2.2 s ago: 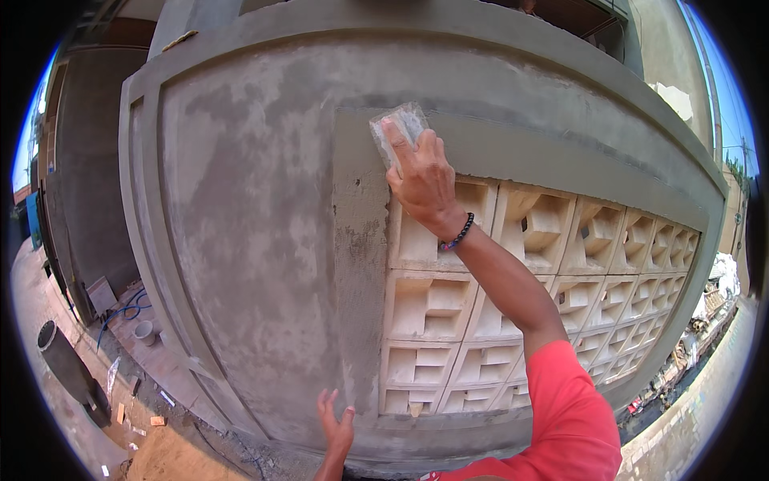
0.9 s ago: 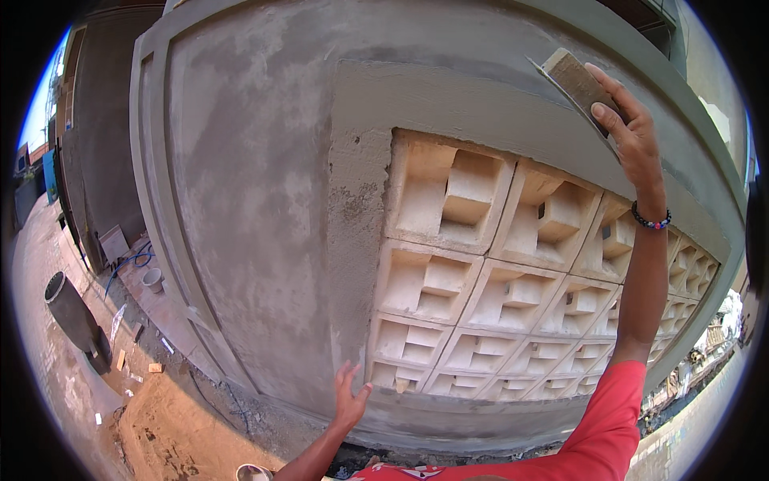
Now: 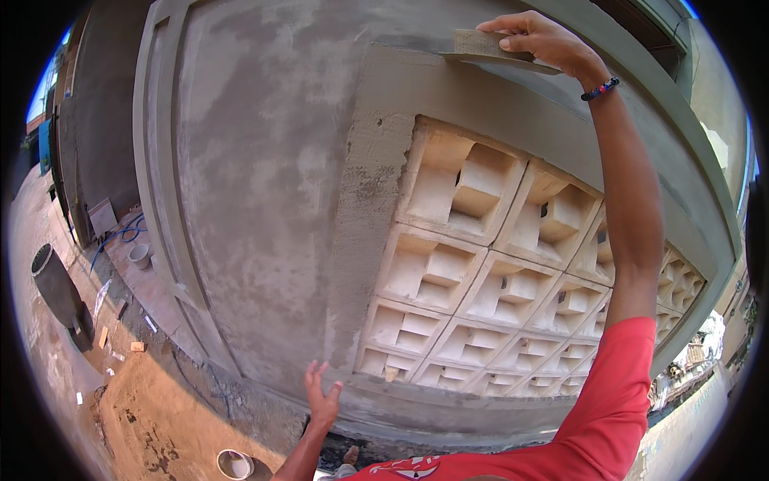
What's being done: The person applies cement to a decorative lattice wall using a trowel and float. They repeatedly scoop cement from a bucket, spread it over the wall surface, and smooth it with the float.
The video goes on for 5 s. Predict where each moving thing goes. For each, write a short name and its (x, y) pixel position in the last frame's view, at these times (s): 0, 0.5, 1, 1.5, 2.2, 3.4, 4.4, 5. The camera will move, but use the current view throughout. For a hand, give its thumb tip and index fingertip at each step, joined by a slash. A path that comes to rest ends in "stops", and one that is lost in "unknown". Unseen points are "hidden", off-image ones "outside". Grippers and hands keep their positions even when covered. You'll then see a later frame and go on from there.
plastering trowel with wooden handle: (495, 52) (588, 98) (655, 157) (637, 171) (422, 89) (373, 118) (353, 192) (530, 111)
right hand: (501, 45)/(484, 32) (595, 96)/(580, 80) (663, 157)/(655, 140) (639, 181)/(646, 167) (432, 99)/(433, 64) (402, 130)/(373, 102) (379, 206)/(339, 190) (524, 127)/(541, 90)

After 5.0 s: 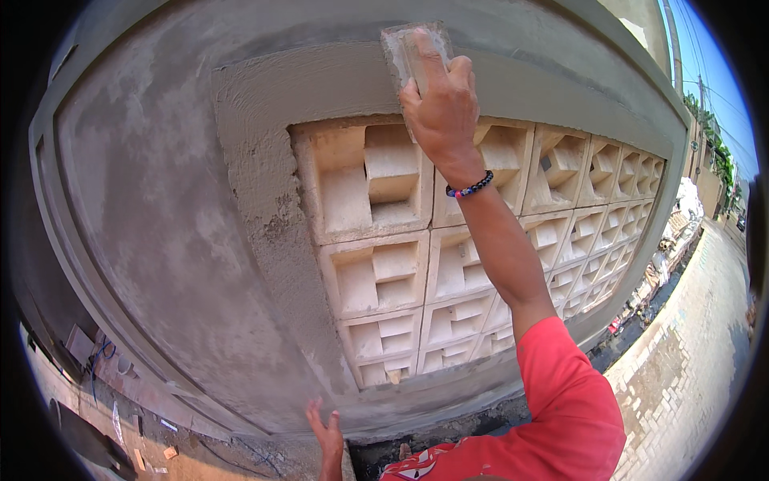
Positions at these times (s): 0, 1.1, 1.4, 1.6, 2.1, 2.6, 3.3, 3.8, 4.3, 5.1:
plastering trowel with wooden handle: (416, 65) (627, 132) (643, 142) (634, 136) (575, 102) (617, 123) (375, 71) (195, 162) (236, 84) (432, 68)
left hand: (336, 415)/(318, 402) (405, 386)/(386, 374) (421, 386)/(408, 370) (427, 379)/(416, 363) (427, 377)/(414, 361) (426, 382)/(413, 367) (375, 405)/(356, 394) (343, 423)/(324, 412) stops
right hand: (415, 85)/(420, 36) (630, 134)/(645, 124) (642, 140)/(649, 139) (638, 135)/(647, 130) (576, 117)/(590, 97) (620, 123)/(631, 117) (377, 72)/(398, 28) (201, 161)/(195, 112) (272, 76)/(230, 57) (427, 69)/(455, 37)

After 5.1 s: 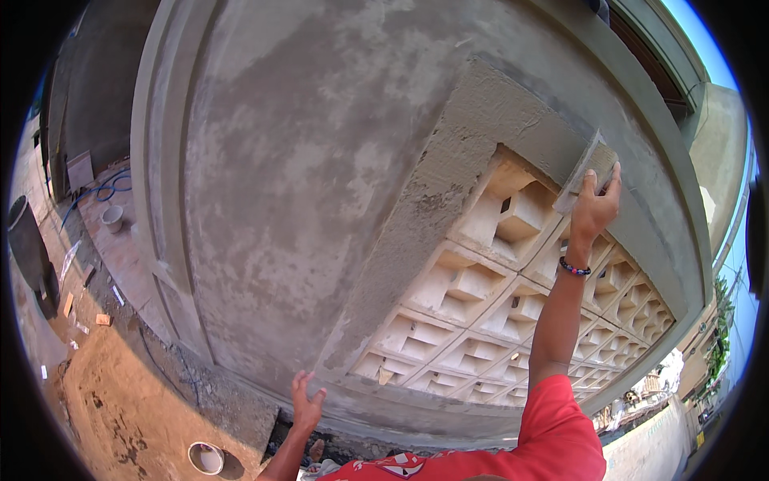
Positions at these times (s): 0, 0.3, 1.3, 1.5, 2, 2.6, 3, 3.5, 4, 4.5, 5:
plastering trowel with wooden handle: (591, 171) (504, 112) (473, 126) (426, 210) (477, 107) (570, 171) (563, 145) (406, 188) (421, 227) (474, 113) (462, 136)
left hand: (322, 393)/(312, 375) (321, 390)/(309, 372) (325, 394)/(316, 376) (324, 395)/(314, 376) (322, 397)/(311, 379) (311, 396)/(301, 377) (312, 394)/(301, 376) (310, 395)/(298, 377) (315, 396)/(304, 378) (319, 398)/(308, 380) (308, 397)/(296, 380)
right hand: (590, 170)/(614, 161) (508, 116)/(534, 90) (493, 145)/(485, 108) (451, 220)/(431, 189) (502, 123)/(489, 84) (565, 186)/(587, 167) (565, 144)/(591, 133) (427, 192)/(427, 148) (441, 241)/(418, 219) (493, 130)/(485, 93) (488, 157)/(484, 114)

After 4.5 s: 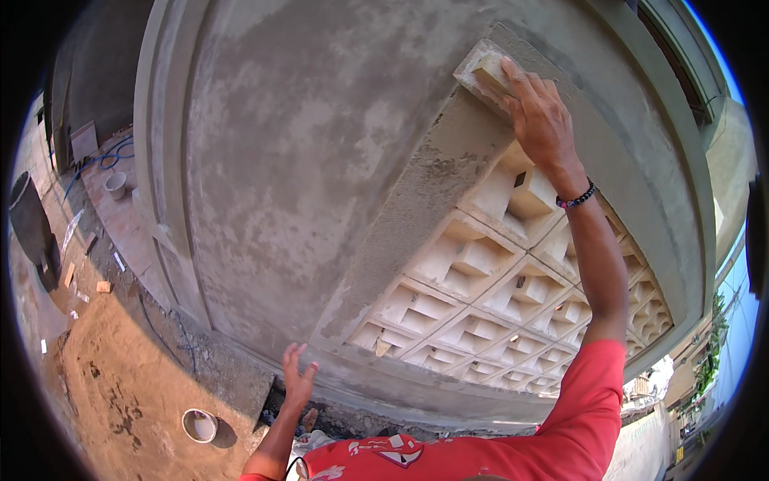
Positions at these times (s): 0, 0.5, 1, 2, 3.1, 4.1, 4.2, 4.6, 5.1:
plastering trowel with wooden handle: (494, 79) (480, 99) (449, 142) (618, 165) (664, 294) (605, 158) (585, 146) (527, 170) (501, 166)
left hand: (314, 366)/(304, 347) (303, 365)/(292, 347) (309, 369)/(298, 350) (320, 365)/(316, 345) (403, 375)/(403, 357) (369, 379)/(362, 360) (355, 380)/(346, 362) (323, 377)/(313, 359) (319, 376)/(309, 357)
right hand: (512, 100)/(506, 60) (506, 124)/(505, 79) (471, 163)/(456, 131) (607, 174)/(640, 161) (665, 293)/(667, 294) (610, 160)/(630, 148) (595, 149)/(611, 129) (537, 179)/(543, 157) (506, 173)/(517, 154)

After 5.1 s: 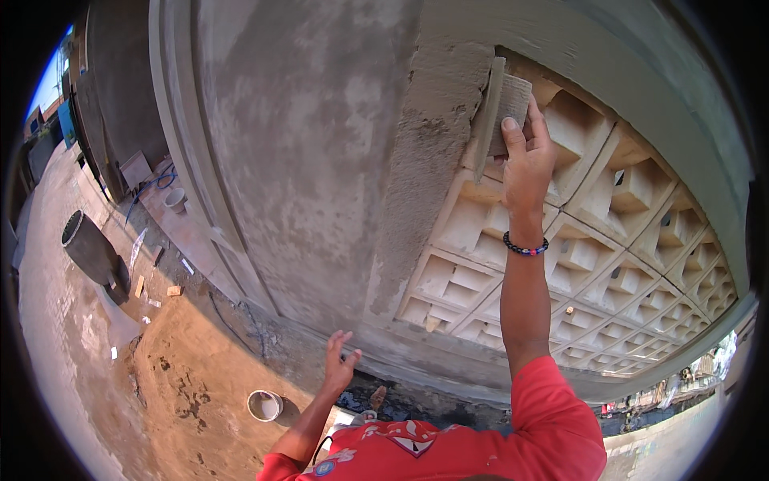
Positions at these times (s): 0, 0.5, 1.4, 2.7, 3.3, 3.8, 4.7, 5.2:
plastering trowel with wooden handle: (503, 114) (470, 233) (433, 109) (621, 59) (721, 216) (730, 284) (584, 366) (488, 395)
left hand: (359, 353)/(351, 335) (363, 349)/(355, 331) (356, 347)/(350, 330) (378, 343)/(375, 325) (426, 348)/(424, 330) (445, 362)/(443, 345) (423, 416)/(413, 405) outside/(349, 479)
right hand: (507, 120)/(523, 97) (483, 233)/(487, 205) (460, 125)/(435, 93) (608, 81)/(624, 42) (719, 218)/(738, 209) (733, 281)/(745, 282) (607, 356)/(595, 344) (513, 389)/(496, 381)

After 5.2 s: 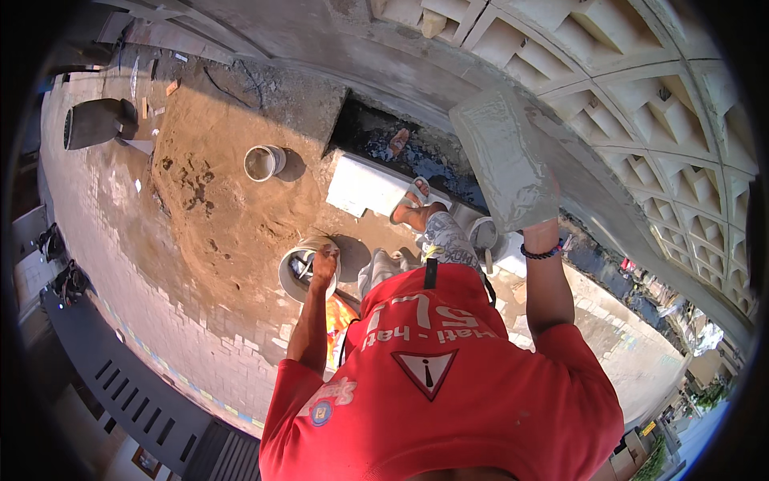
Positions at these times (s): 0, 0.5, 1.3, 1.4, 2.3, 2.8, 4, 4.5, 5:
plastering trowel with wooden handle: (505, 159) (542, 320) (585, 353) (589, 346) (689, 309) hidden hidden hidden hidden
left hand: (337, 250)/(331, 246) (345, 285)/(345, 277) (399, 279)/(395, 275) (444, 282)/(443, 276) (598, 228)/(597, 215) (606, 243)/(603, 229) (597, 228)/(589, 216) (601, 226)/(595, 212) (592, 229)/(586, 218)
right hand: (546, 166)/(522, 140) (538, 338)/(546, 314) (582, 359)/(583, 354) (587, 352)/(587, 346) (684, 321)/(691, 308) unknown

